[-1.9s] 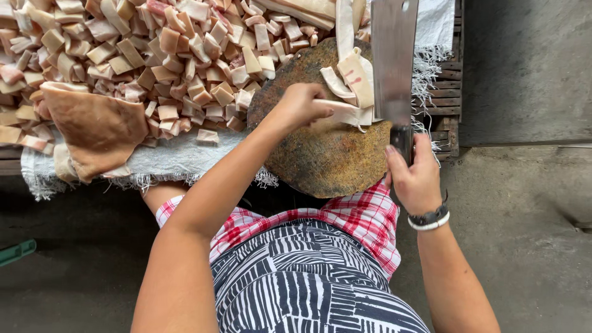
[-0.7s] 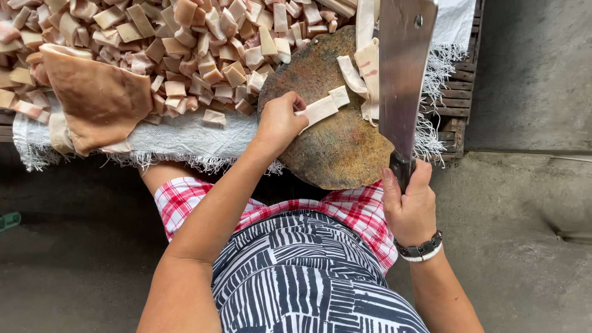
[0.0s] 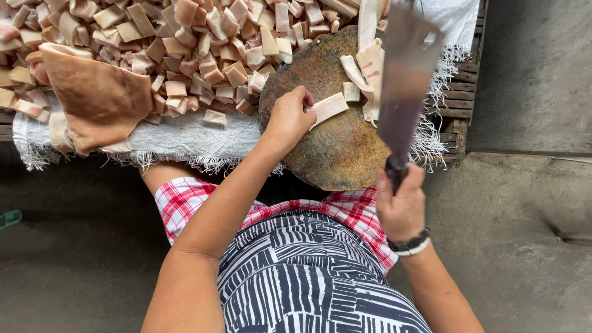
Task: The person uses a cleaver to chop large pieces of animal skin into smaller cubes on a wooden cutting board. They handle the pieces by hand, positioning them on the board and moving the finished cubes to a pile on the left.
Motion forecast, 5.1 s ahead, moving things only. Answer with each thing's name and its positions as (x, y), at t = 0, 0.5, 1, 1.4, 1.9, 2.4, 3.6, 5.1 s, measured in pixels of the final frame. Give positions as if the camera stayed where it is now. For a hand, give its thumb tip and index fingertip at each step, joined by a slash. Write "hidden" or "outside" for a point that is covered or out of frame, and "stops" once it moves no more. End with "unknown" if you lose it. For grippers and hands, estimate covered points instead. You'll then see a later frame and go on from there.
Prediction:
steel cleaver with black handle: (405, 97) (366, 110) (347, 115) (341, 122) (428, 89) (400, 63) (414, 87) (405, 103)
pale skin strip: (327, 109) (319, 109) (318, 113) (310, 107) hidden hidden hidden hidden
short curved skin strip: (354, 75) (354, 75) (354, 75) (354, 75) (354, 75) (362, 74) (335, 114) (334, 107)
left hand: (311, 114)/(308, 106) (308, 113)/(304, 107) (302, 111)/(295, 106) (305, 118)/(306, 101) (341, 97)/(344, 84) (347, 71)/(353, 40) (318, 121)/(311, 112) (319, 114)/(313, 109)
right hand: (379, 175)/(393, 171) (363, 176)/(377, 172) (352, 182)/(368, 177) (363, 179)/(377, 172) (408, 169)/(418, 164) (392, 128)/(405, 127) (394, 173)/(406, 169) (383, 177)/(397, 175)

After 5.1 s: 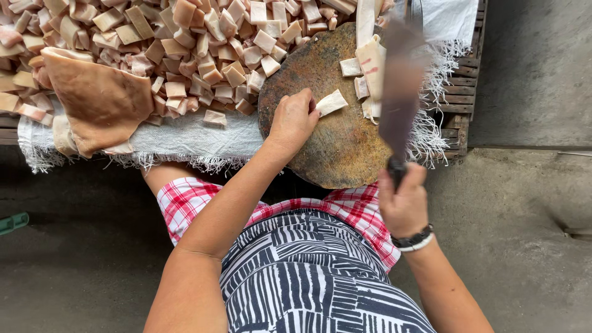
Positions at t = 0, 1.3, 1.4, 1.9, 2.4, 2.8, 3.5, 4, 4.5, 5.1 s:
steel cleaver with black handle: (401, 100) (431, 81) (430, 82) (427, 65) (423, 46) (487, 65) (356, 111) (361, 111) (362, 124) (359, 124)
skin strip with red marks: (371, 68) (371, 68) (371, 68) (371, 68) (371, 68) (384, 77) (331, 109) (329, 104) (334, 103) (318, 96)
left hand: (317, 112)/(311, 107) (365, 100)/(362, 63) (360, 87)/(363, 63) (345, 73)/(351, 63) outside (370, 62)/(380, 55) (313, 127)/(312, 102) (314, 123)/(308, 103) (328, 121)/(317, 92) (315, 111)/(306, 89)
right hand: (381, 174)/(395, 171) (418, 166)/(429, 162) (417, 168)/(428, 163) (411, 150)/(422, 150) (414, 114)/(427, 111) (435, 152)/(450, 136) (371, 171)/(385, 154) (372, 174)/(386, 169) (383, 184)/(397, 177) (376, 183)/(392, 179)

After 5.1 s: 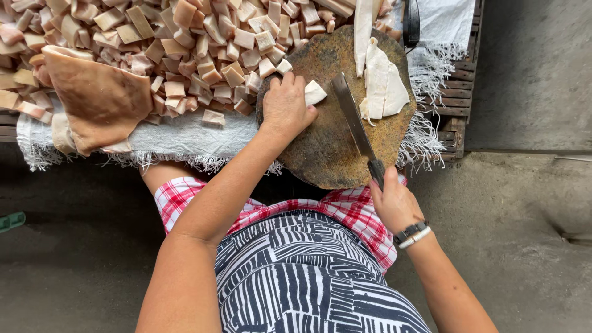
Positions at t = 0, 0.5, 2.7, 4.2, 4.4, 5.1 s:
steel cleaver with black handle: (354, 122) (394, 91) (443, 87) (358, 115) (368, 104) (377, 97)
skin strip with red marks: (313, 93) (322, 105) hidden hidden hidden hidden
long narrow skin strip: (363, 34) (363, 34) (363, 34) (323, 103) (323, 101) (326, 98)
left hand: (310, 109)/(301, 87) (316, 122)/(308, 88) outside (299, 115)/(300, 97) (302, 113)/(304, 98) (310, 115)/(308, 99)
right hand: (372, 180)/(387, 176) (378, 173)/(390, 172) (420, 167)/(425, 167) (366, 170)/(382, 165) (376, 171)/(385, 171) (371, 168)/(385, 171)

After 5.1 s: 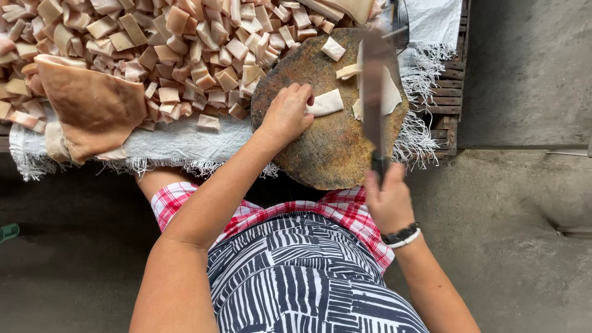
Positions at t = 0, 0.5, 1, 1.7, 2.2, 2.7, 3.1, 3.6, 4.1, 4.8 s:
steel cleaver with black handle: (375, 102) (350, 114) (371, 101) (328, 117) (435, 92) (422, 69) (428, 57) (400, 93) (369, 116) (357, 113)
long narrow skin strip: (324, 104) (322, 107) (322, 105) (305, 108) hidden hidden hidden hidden hidden hidden
wide tapered skin strip: (371, 83) (371, 83) (371, 83) (371, 83) (371, 83) (371, 83) (369, 91) (338, 104) (321, 115) (317, 114)
left hand: (309, 119)/(307, 104) (307, 119)/(308, 104) (307, 114)/(307, 102) (301, 117)/(299, 102) (354, 86)/(363, 67) unknown
right hand: (370, 171)/(384, 174) (363, 176)/(378, 173) (368, 176)/(382, 175) (350, 177)/(363, 177) (411, 173)/(418, 173) (407, 146)/(415, 147) (412, 118)/(422, 120) (391, 161)/(400, 164) (375, 181)/(391, 179) (369, 175)/(385, 172)

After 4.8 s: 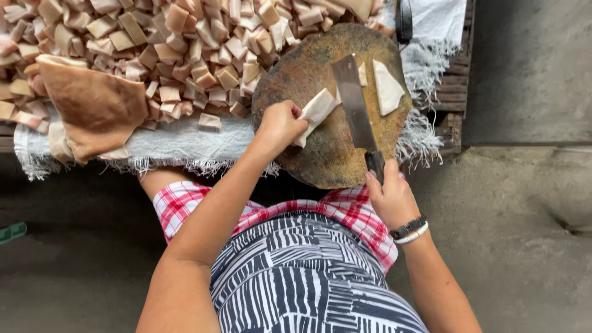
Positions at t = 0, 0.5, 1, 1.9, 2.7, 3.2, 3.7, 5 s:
steel cleaver with black handle: (356, 111) (350, 133) (365, 110) (337, 117) (366, 117) (340, 137) (362, 122) (446, 101)
wide tapered skin strip: (314, 113) (311, 114) (318, 112) (314, 114) (328, 106) (314, 119) (329, 115) hidden
left hand: (304, 125)/(298, 118) (300, 125)/(293, 119) (304, 120)/(300, 111) (303, 125)/(294, 108) (320, 114)/(319, 100) (305, 123)/(299, 111) (332, 123)/(321, 109) (370, 114)/(376, 94)
right hand: (370, 173)/(386, 169) (372, 192)/(387, 187) (373, 178)/(383, 177) (356, 182)/(371, 176) (372, 180)/(382, 179) (357, 195)/(373, 186) (372, 187)/(381, 187) (413, 182)/(421, 185)

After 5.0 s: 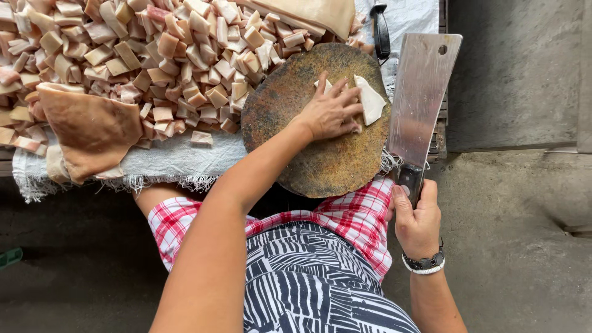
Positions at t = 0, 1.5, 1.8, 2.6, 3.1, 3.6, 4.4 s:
steel cleaver with black handle: (421, 109) (303, 158) (353, 132) (370, 111) (344, 130) (379, 107) (326, 111)
triangular white skin piece: (371, 101) (256, 92) (313, 123) (305, 124) (302, 127) (314, 128) hidden
left hand: (356, 125)/(360, 105) (263, 95)/(266, 71) (306, 121)/(306, 109) (292, 117)/(293, 110) (296, 126)/(290, 120) (304, 133)/(297, 131) (314, 139)/(314, 135)
right hand: (396, 187)/(405, 190) (335, 213)/(341, 208) (361, 190)/(368, 188) (368, 192)/(380, 187) (356, 189)/(368, 188) (355, 187)/(366, 184) (343, 173)/(352, 170)

